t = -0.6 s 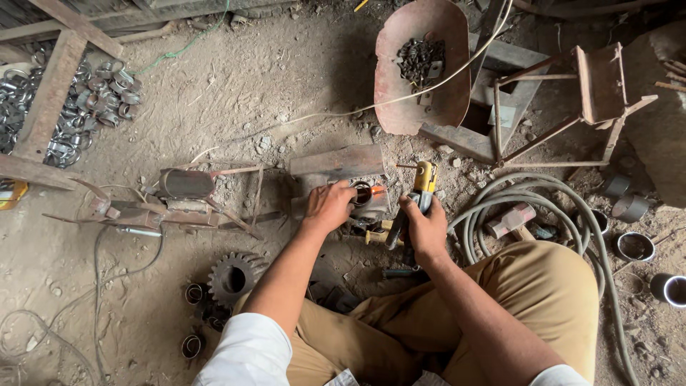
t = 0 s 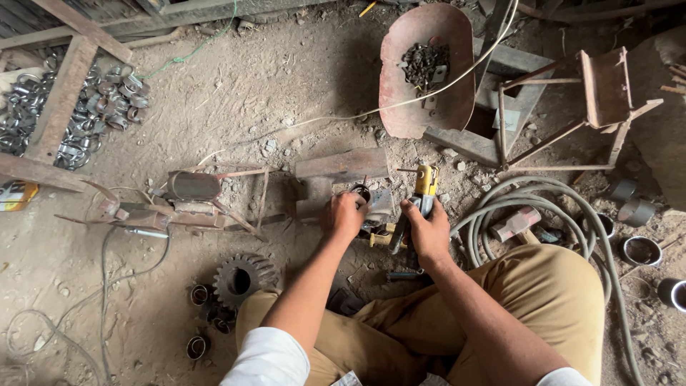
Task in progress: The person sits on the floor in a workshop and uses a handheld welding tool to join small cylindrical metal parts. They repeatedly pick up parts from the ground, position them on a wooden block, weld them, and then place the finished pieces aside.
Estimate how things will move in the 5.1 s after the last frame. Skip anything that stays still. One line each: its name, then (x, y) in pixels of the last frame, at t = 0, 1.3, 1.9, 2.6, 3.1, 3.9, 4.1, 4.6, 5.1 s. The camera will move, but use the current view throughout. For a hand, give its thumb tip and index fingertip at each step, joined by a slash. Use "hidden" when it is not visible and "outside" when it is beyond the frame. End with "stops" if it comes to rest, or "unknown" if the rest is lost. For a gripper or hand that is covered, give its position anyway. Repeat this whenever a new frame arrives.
yellow and black welding electrode holder: (423, 194) (407, 203) (407, 204) (405, 211) (406, 213) (405, 212) (405, 212) (421, 205) (412, 209)
left hand: (364, 207)/(363, 205) (353, 206)/(356, 205) (349, 218)/(361, 205) (357, 217)/(364, 211) (360, 218)/(365, 212) (358, 220)/(362, 212) (363, 217)/(365, 215) (363, 216)/(367, 212) (361, 222)/(365, 209)
right hand: (406, 203)/(413, 207) (392, 218)/(401, 219) (391, 219)/(401, 219) (389, 225)/(402, 225) (392, 223)/(401, 223) (391, 223)/(399, 223) (390, 225)/(396, 230) (404, 217)/(405, 217) (397, 219)/(404, 224)

